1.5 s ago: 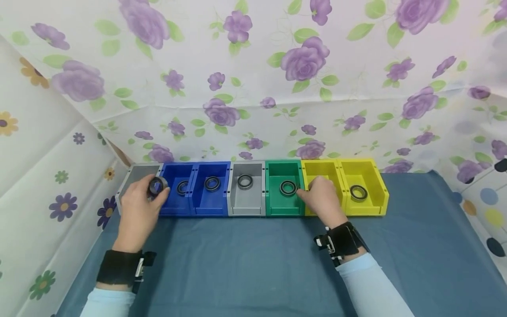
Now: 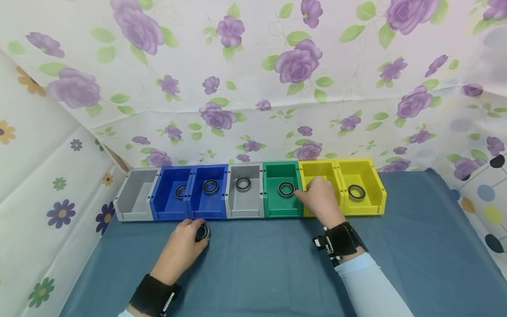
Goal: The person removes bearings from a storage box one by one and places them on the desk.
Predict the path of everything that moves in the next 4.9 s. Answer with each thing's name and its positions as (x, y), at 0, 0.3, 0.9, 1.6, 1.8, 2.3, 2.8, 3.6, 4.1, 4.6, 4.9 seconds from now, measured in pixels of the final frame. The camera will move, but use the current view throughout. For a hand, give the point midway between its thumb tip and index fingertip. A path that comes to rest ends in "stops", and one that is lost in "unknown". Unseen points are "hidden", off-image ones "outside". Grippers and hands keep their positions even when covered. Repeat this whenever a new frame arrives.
black and silver ring bearing: (181, 191) (181, 191) (181, 191) (181, 191) (181, 191) hidden hidden (180, 197) (180, 196) (168, 190) (173, 190)
left hand: (206, 228) (206, 229) (192, 209) (179, 186) (181, 187) (185, 190) (183, 191) (184, 192) (181, 190) (174, 185) (180, 187)

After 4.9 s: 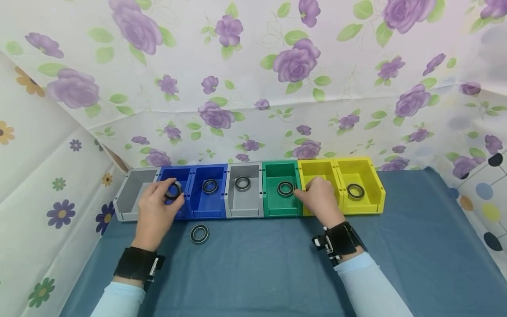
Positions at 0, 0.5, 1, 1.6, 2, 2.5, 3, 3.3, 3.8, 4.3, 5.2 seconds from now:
black and silver ring bearing: (173, 189) (191, 194) (201, 199) (214, 218) (221, 226) (225, 232) stops
left hand: (179, 186) (197, 191) (208, 197) (222, 214) (227, 222) (230, 228) (229, 230) (229, 231) (222, 206) (216, 181) (219, 189)

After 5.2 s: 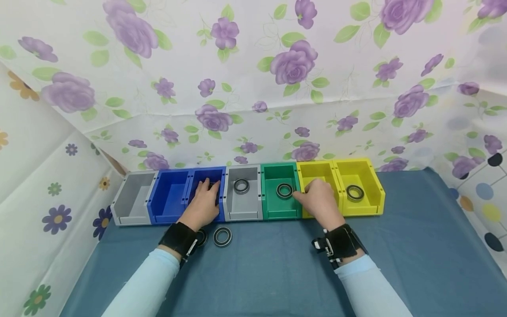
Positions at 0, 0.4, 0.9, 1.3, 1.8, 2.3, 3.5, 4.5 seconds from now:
black and silver ring bearing: hidden hidden hidden (216, 200) (215, 200) (213, 200) (209, 187) (240, 214)
left hand: (217, 191) (217, 190) (216, 192) (215, 196) (217, 201) (215, 199) (215, 186) (244, 212)

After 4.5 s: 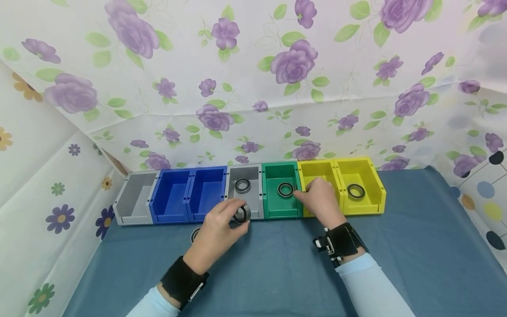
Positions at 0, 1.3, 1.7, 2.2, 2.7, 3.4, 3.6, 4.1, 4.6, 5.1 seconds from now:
black and silver ring bearing: (241, 213) (250, 233) stops
left hand: (245, 211) (252, 231) (252, 231) (252, 230) (250, 200) (250, 184) (251, 187) (252, 188) (253, 190) (250, 195)

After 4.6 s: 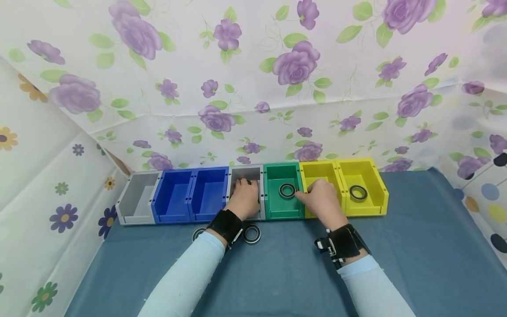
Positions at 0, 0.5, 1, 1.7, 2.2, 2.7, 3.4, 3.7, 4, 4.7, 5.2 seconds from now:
black and silver ring bearing: (247, 183) hidden hidden (254, 199) (247, 189) (248, 187) (270, 205) (275, 217) (278, 226) (280, 234) (280, 234)
left hand: (254, 190) (252, 195) (249, 199) (251, 200) (248, 189) (251, 185) (272, 204) (279, 216) (281, 222) (281, 233) (279, 234)

